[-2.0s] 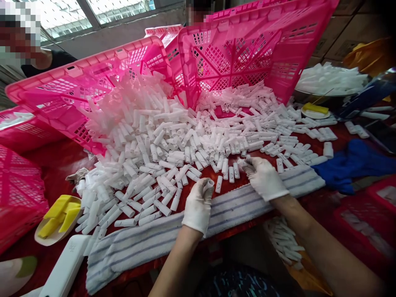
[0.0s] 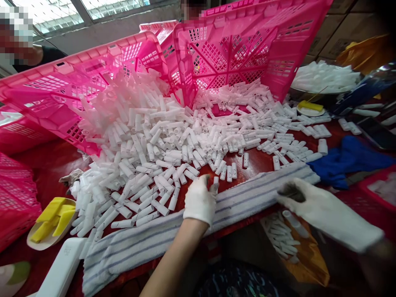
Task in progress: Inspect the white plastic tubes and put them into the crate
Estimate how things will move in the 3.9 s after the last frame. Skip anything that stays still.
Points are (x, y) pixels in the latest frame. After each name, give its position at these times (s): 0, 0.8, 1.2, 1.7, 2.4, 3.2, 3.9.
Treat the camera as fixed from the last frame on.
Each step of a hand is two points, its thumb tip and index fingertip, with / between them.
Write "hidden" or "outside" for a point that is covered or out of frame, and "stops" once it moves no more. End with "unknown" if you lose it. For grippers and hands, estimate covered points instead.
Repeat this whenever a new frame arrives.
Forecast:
white plastic tube: (235, 171) (232, 168) (226, 173) (223, 183) (223, 191) (226, 191) (229, 193)
translucent white tube cover: hidden (199, 178) (212, 185) (218, 194) (220, 200) (222, 198) (227, 202)
left hand: (215, 183)/(209, 176) (200, 178)/(199, 176) (215, 188)/(214, 181) (215, 194)/(223, 205) (218, 195)/(229, 210) (220, 195)/(229, 207) (224, 192)/(236, 205)
right hand: (271, 191)/(279, 190) (228, 166)/(236, 162) (227, 166)/(235, 163) (227, 173)/(228, 169) (228, 182)/(228, 182) (232, 181)/(231, 188) (235, 183)/(227, 183)

